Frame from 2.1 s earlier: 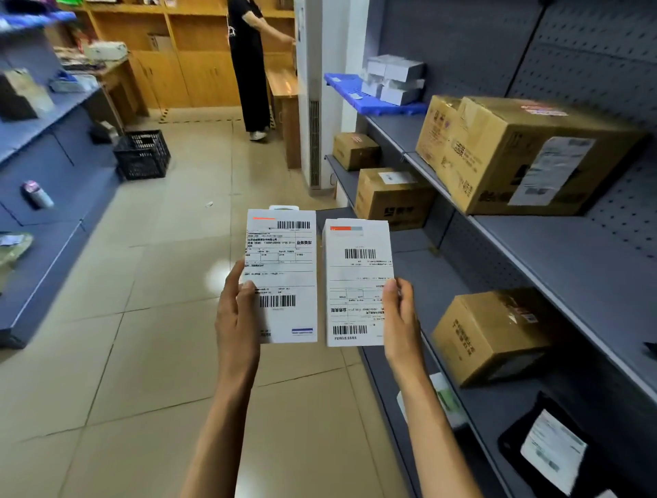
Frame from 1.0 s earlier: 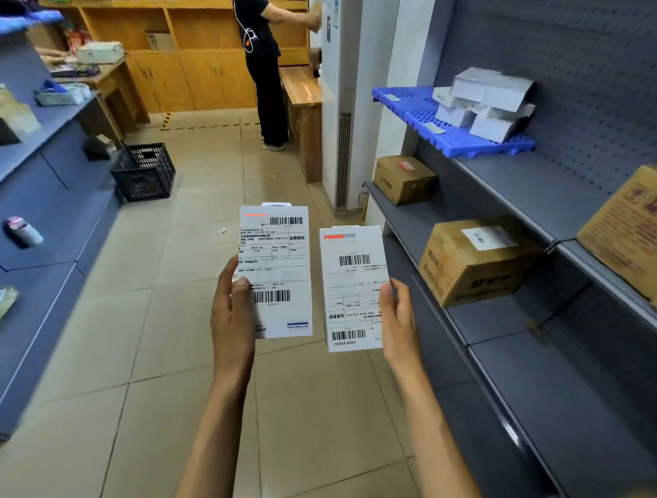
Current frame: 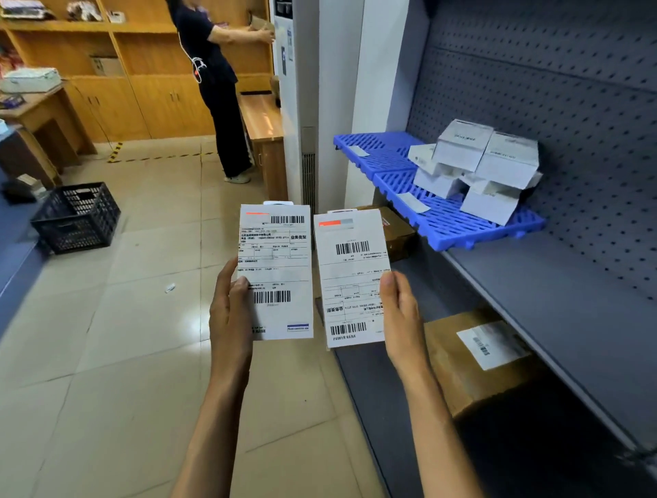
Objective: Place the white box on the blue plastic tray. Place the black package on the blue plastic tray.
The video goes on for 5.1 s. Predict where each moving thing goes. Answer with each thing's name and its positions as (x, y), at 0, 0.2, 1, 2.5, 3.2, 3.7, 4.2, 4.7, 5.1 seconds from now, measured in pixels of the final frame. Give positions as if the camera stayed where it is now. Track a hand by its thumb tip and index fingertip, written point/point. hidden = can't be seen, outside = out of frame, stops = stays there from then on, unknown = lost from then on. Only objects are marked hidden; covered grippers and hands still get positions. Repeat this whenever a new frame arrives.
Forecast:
white box with blue-marked label: (275, 271) (328, 225) (424, 106) (464, 95) (453, 93) hidden hidden hidden hidden
white box with shipping label: (353, 277) (394, 235) (489, 150) (509, 143) (511, 139) (511, 139) hidden hidden hidden
left hand: (245, 275)/(252, 250) (296, 229)/(301, 203) (396, 108)/(396, 91) (454, 106)/(467, 96) (482, 160)/(503, 157) (536, 273)/(559, 288) outside unknown
right hand: (389, 271)/(378, 267) (432, 227)/(425, 220) (499, 132)/(519, 132) (495, 123)/(518, 113) (509, 190)/(522, 174) (553, 346)/(570, 326) outside unknown

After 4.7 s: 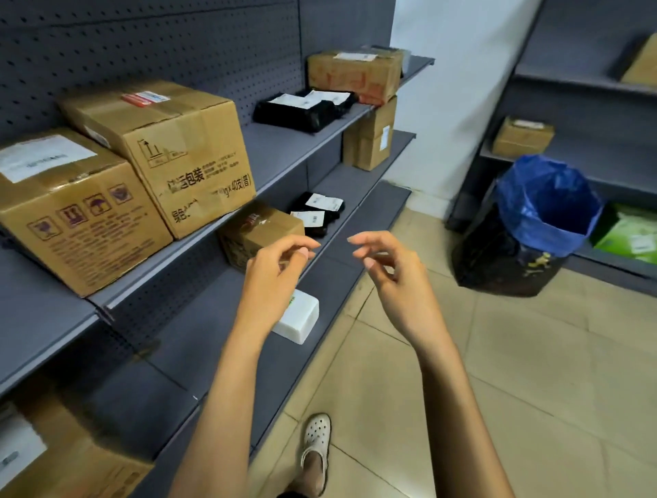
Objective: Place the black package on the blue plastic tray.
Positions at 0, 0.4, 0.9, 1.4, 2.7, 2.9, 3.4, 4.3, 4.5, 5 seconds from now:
left hand: (300, 252)/(318, 246) (329, 185)/(344, 181) (352, 140)/(365, 138) (396, 136)/(406, 137) (481, 93)/(489, 92) (482, 83)/(490, 82) (476, 70)/(483, 70) (445, 59)/(449, 58) (441, 56)/(445, 55) (430, 50)/(430, 44)
right hand: (371, 263)/(350, 244) (378, 196)/(362, 181) (386, 150)/(375, 142) (427, 131)/(418, 138) (510, 87)/(502, 91) (509, 80)/(501, 84) (500, 68)/(493, 71) (466, 50)/(463, 53) (461, 48)/(458, 51) (444, 50)/(442, 51)

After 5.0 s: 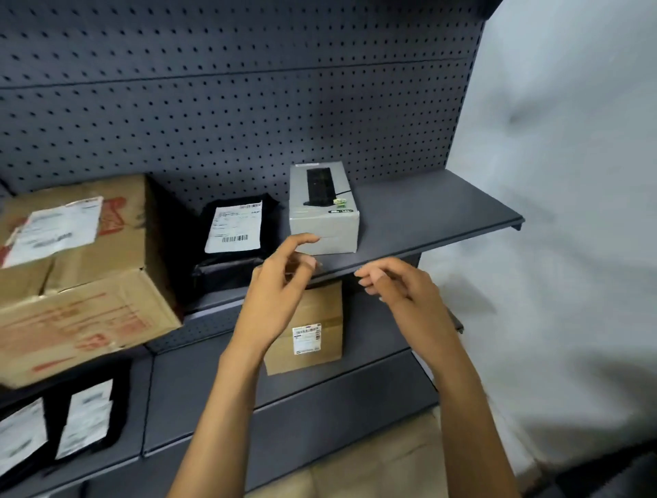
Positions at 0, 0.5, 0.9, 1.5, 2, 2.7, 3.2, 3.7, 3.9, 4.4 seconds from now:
black plastic package with label: (234, 238) (234, 238) (234, 238) (239, 240) (256, 271) (263, 264) (163, 234) outside outside hidden
left hand: (310, 258)/(322, 240) (245, 260)/(242, 258) (216, 256)/(209, 258) (227, 271)/(207, 234) (232, 287)/(204, 263) (242, 298)/(219, 261) (135, 330)/(90, 280) outside unknown
right hand: (375, 270)/(358, 274) (310, 260)/(294, 266) (277, 245)/(262, 250) (250, 281)/(253, 227) (294, 283)/(294, 252) (315, 286)/(305, 253) (280, 275)/(258, 257) (44, 371)/outside outside unknown

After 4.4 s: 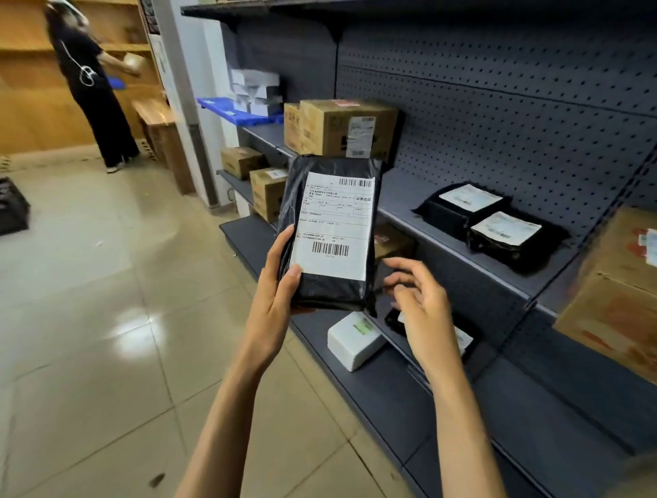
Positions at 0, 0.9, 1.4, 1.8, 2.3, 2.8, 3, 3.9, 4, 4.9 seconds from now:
black plastic package with label: (331, 232) (193, 221) (189, 169) (187, 155) (175, 145) (141, 122) (138, 126) (160, 102) (166, 100) (196, 92)
left hand: (297, 265)/(291, 226) (165, 240)/(158, 213) (169, 185)/(162, 164) (172, 169)/(164, 151) (160, 153)/(153, 139) (124, 125)/(120, 116) (121, 130)/(117, 117) (149, 102)/(147, 95) (154, 100)/(153, 93) (180, 87)/(181, 82)
right hand: (400, 290)/(384, 265) (254, 235)/(240, 221) (241, 177)/(229, 167) (238, 164)/(228, 155) (218, 153)/(209, 146) (177, 134)/(167, 126) (173, 134)/(163, 126) (187, 110)/(180, 106) (191, 108)/(184, 104) (208, 93)/(203, 90)

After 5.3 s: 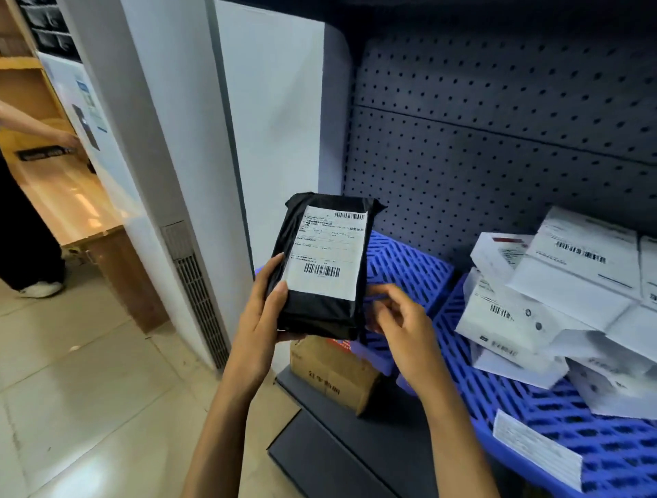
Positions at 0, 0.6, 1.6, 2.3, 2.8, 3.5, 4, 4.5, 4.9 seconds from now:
black plastic package with label: (325, 265) (393, 253) (394, 256) (394, 256) (394, 256) hidden hidden hidden hidden
left hand: (281, 279)/(284, 251) (357, 245)/(362, 231) (374, 275)/(394, 269) (521, 409)/(549, 430) outside unknown
right hand: (376, 301)/(362, 291) (408, 301)/(411, 281) (437, 343)/(435, 317) outside unknown

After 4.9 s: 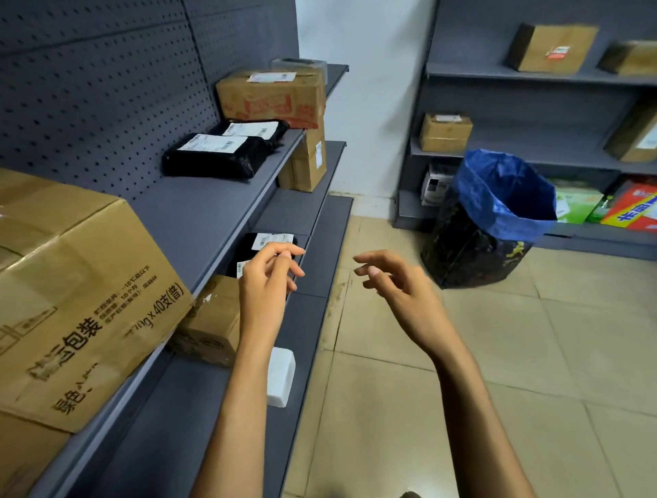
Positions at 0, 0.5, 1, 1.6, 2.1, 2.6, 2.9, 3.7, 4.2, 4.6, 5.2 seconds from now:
thick black package with label: (214, 155) (214, 155) (214, 155) (214, 155) (214, 155) (214, 155) (214, 155) (225, 155) (240, 162) (257, 158) (272, 134)
flat black package with label: (251, 132) (251, 132) (251, 132) (251, 132) (251, 132) (251, 132) (251, 132) (253, 135) (266, 134) (278, 130) (287, 112)
left hand: (282, 256)/(300, 255) (296, 211)/(311, 208) (323, 154)/(335, 152) (326, 132)/(339, 127) (286, 111)/(297, 106) (246, 96)/(255, 95) (225, 104)/(235, 101) (238, 127)/(195, 146) (244, 139)/(229, 154) (271, 137)/(249, 150) (293, 130)/(272, 124)
right hand: (370, 269)/(356, 261) (365, 221)/(354, 214) (382, 152)/(373, 147) (379, 130)/(371, 127) (334, 109)/(327, 108) (299, 101)/(291, 98) (275, 107)/(265, 104) (262, 122)/(250, 123) (274, 123)/(259, 116) (288, 124)/(272, 113) (302, 111)/(288, 97)

